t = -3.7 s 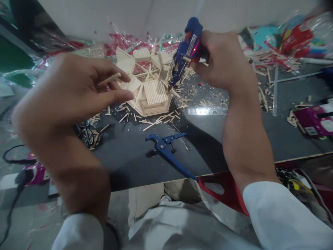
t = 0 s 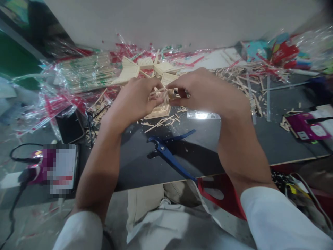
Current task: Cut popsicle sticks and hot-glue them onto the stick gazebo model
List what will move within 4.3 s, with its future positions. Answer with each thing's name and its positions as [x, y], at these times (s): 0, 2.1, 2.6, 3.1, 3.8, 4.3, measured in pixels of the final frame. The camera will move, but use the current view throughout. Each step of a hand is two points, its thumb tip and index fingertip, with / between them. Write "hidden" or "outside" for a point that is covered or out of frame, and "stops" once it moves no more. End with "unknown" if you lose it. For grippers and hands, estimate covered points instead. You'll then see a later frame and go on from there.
left hand: [159, 99]/[162, 94] [162, 98]/[163, 103] [156, 110]/[163, 109] [157, 111]/[163, 109] [161, 109]/[166, 103] [159, 106]/[165, 96]

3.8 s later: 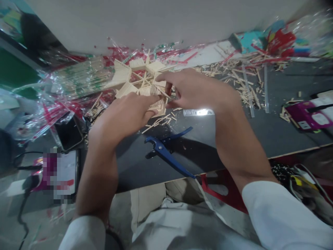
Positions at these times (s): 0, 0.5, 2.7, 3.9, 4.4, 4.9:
long wooden stick: hidden hidden [159, 82] [169, 114] stops
left hand: [154, 109]/[160, 103] [152, 107]/[158, 97] [160, 83]/[167, 91] [169, 103]/[176, 113] stops
right hand: [167, 106]/[158, 93] [169, 106]/[163, 96] [205, 84]/[213, 81] [166, 98]/[165, 95] [168, 91]/[166, 96] [164, 93]/[164, 94]

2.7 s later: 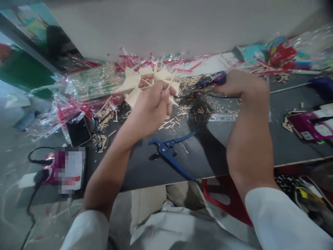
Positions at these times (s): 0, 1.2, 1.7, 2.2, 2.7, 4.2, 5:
blue hot glue gun: [212, 81] hidden hidden hidden hidden hidden [209, 103]
long wooden stick: [168, 89] [174, 118] [174, 118] [174, 119] [174, 119] [170, 112] [164, 126]
left hand: [169, 90]/[174, 97] [175, 108]/[181, 118] [175, 109]/[181, 115] [174, 108]/[180, 116] [173, 109]/[179, 117] [172, 109]/[172, 112] [166, 131]/[171, 125]
right hand: [208, 91]/[216, 89] [172, 103]/[171, 100] [174, 97]/[172, 101] [170, 99]/[170, 99] [170, 103]/[171, 99] [171, 101]/[173, 100] [176, 172]/[177, 138]

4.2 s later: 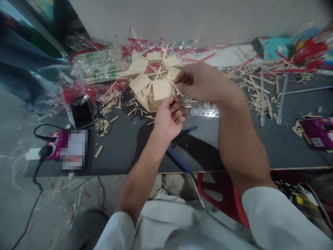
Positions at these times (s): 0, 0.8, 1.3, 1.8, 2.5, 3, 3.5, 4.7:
blue cutting pliers: hidden [169, 145] [186, 132] [181, 130] [172, 130] [172, 130] [174, 134] [179, 140]
long wooden stick: [173, 101] [166, 116] [167, 115] [163, 117] [159, 120] [159, 121] hidden [160, 120]
left hand: [176, 99]/[176, 101] [168, 120]/[173, 116] [160, 118]/[164, 109] unknown
right hand: [177, 90]/[178, 88] [173, 162]/[178, 130] [192, 143]/[194, 147] [187, 140]/[186, 147] [179, 141]/[178, 146] [177, 141]/[178, 148] [176, 143]/[183, 155] [179, 150]/[191, 144]

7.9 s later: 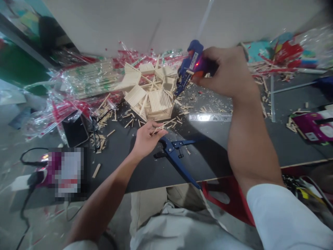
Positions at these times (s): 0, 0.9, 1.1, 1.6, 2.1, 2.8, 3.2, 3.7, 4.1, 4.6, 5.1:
blue hot glue gun: [190, 65] [191, 66] [191, 64] [192, 58] [212, 47] [208, 101] stops
long wooden stick: [157, 129] [157, 130] [157, 129] [157, 130] [155, 130] [151, 129] [151, 132] [149, 130] [151, 131] [154, 131] [154, 131]
short wooden stick: hidden hidden hidden hidden hidden [158, 129] [160, 127] [163, 124] [171, 101] stops
left hand: [166, 131]/[162, 129] [166, 131]/[161, 129] [167, 132]/[161, 129] [167, 132]/[160, 130] [165, 129]/[161, 129] [166, 127]/[163, 133] [167, 136]/[154, 140] [164, 131]/[160, 134] [167, 133]/[162, 136] stops
right hand: [193, 82]/[196, 69] [194, 78]/[192, 69] [194, 78]/[192, 68] [194, 73]/[195, 64] [208, 71]/[214, 48] [199, 108]/[195, 106] [168, 137]/[163, 138] [168, 130]/[165, 128] [173, 107]/[169, 101] [172, 108]/[169, 102] [173, 106]/[169, 104]

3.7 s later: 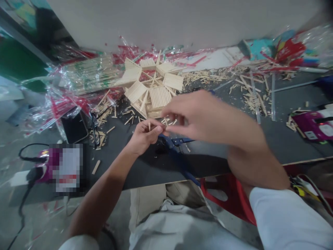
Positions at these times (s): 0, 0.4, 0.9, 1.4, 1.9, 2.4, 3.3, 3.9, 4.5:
long wooden stick: [149, 126] [151, 127] [154, 127] [155, 128] [155, 128] [155, 128] [155, 128] [155, 128] [157, 120]
short wooden stick: [164, 120] [172, 97] [171, 97] [171, 98] [172, 98] [172, 97] stops
left hand: [165, 127]/[160, 131] [168, 129]/[163, 132] [170, 128]/[164, 131] [170, 129]/[163, 131] [170, 130]/[164, 132] [170, 131]/[165, 132] [170, 130]/[165, 132] [171, 129]/[165, 131] [163, 121]/[163, 125]
right hand: [169, 126]/[166, 125] [175, 104]/[171, 97] [173, 104]/[170, 98] [175, 103]/[170, 100] [177, 101]/[171, 102] [176, 105]/[172, 97] [178, 103]/[174, 103] [176, 104]/[173, 104] [202, 105]/[200, 99]

